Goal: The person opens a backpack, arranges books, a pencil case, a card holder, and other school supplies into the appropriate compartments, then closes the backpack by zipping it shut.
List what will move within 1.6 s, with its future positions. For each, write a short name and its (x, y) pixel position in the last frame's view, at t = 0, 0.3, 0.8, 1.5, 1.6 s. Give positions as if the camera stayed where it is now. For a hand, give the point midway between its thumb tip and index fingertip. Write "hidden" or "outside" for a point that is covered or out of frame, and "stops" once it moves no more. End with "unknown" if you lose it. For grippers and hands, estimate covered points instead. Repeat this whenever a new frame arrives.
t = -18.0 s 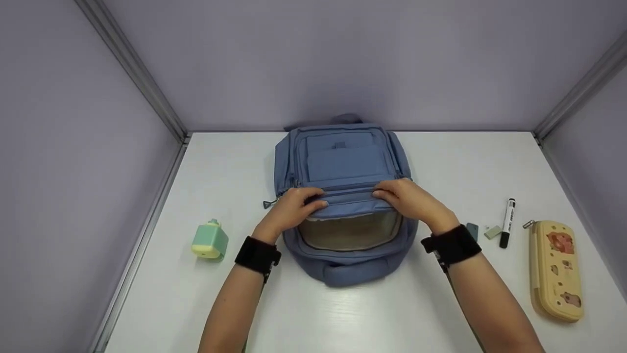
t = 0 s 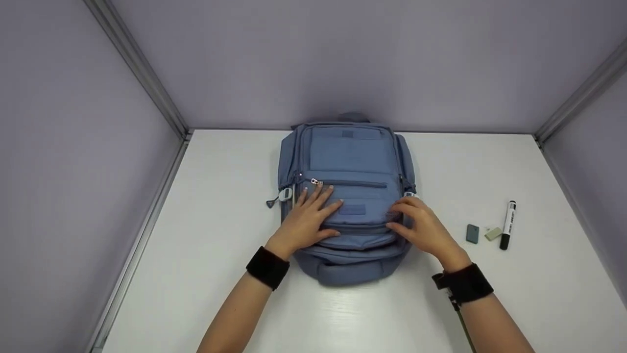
right hand: (387, 218) (379, 214) (381, 212) (388, 202) (397, 191)

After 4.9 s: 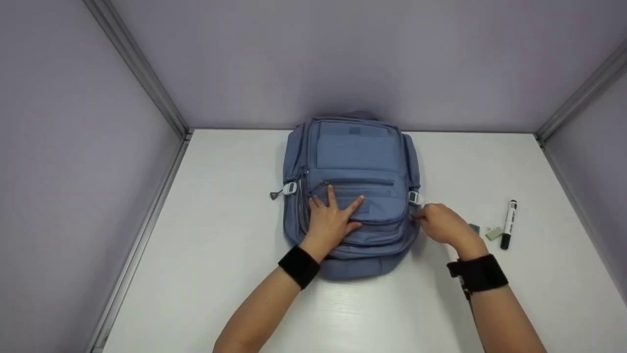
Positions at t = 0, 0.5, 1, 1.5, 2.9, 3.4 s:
left hand: (362, 209) (363, 207) (363, 207) (358, 216) (350, 240) (313, 237)
right hand: (416, 216) (412, 242) (383, 245) (383, 246) (378, 219) (379, 219)

